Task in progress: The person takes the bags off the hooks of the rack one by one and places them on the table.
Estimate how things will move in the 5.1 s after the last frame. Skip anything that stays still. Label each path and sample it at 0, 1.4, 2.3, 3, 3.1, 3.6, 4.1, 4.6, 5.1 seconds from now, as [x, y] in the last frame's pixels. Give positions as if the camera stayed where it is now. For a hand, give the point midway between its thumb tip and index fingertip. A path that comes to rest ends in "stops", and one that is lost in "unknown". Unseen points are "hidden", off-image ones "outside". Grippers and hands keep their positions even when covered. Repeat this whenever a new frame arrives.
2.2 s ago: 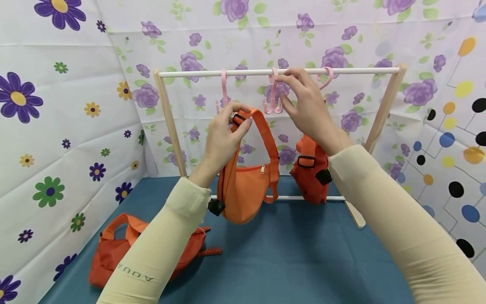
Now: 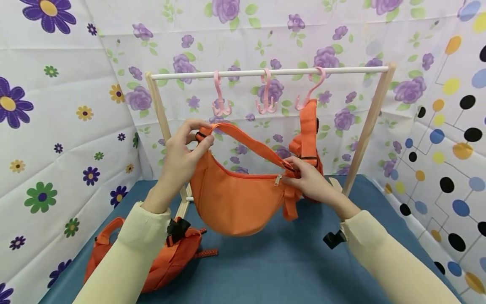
light orange crescent bag: [237, 201] [257, 242] [256, 266] stops
left hand: [211, 133] [213, 192] [217, 217] [218, 219] [218, 217] [232, 203] [248, 182] [264, 167] [274, 154]
right hand: [276, 171] [297, 195] [289, 215] [289, 214] [291, 212] [300, 197] [310, 177] [323, 145] [330, 116]

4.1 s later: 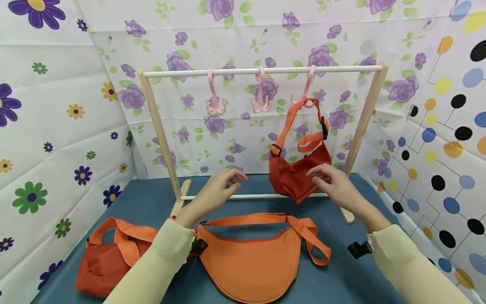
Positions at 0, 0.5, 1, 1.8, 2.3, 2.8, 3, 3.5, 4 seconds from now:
left hand: [242, 181] [258, 166] [269, 153] [280, 144] [286, 144] [290, 148] [291, 147] [287, 148] [282, 135]
right hand: [305, 176] [317, 144] [324, 115] [318, 80] [306, 72] stops

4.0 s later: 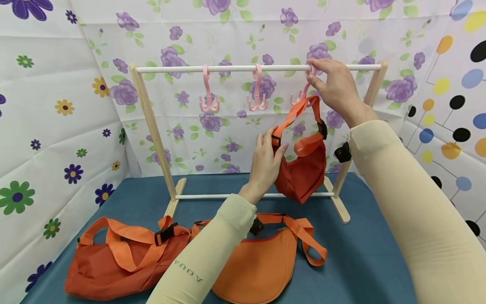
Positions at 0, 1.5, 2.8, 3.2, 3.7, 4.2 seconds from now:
dark red bag with orange strap: [301, 171] [305, 150] [297, 171] [291, 178] [301, 178] [296, 177]
left hand: [279, 135] [312, 102] [289, 138] [290, 129] [297, 112] [301, 109]

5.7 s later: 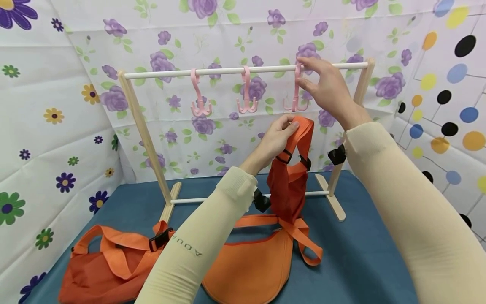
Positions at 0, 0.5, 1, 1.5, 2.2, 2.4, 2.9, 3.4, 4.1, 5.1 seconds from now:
dark red bag with orange strap: [288, 189] [286, 190] [288, 191] [290, 191] [293, 198] [299, 199] [317, 210] [339, 228] [360, 239] [371, 254]
left hand: [296, 121] [291, 121] [293, 119] [291, 113] [272, 139] [270, 142] [268, 167] [281, 184] [297, 197] [303, 211]
right hand: [292, 72] [312, 106] [306, 156] [300, 173] [320, 173] [328, 171] [348, 173] [366, 185] [389, 196] unknown

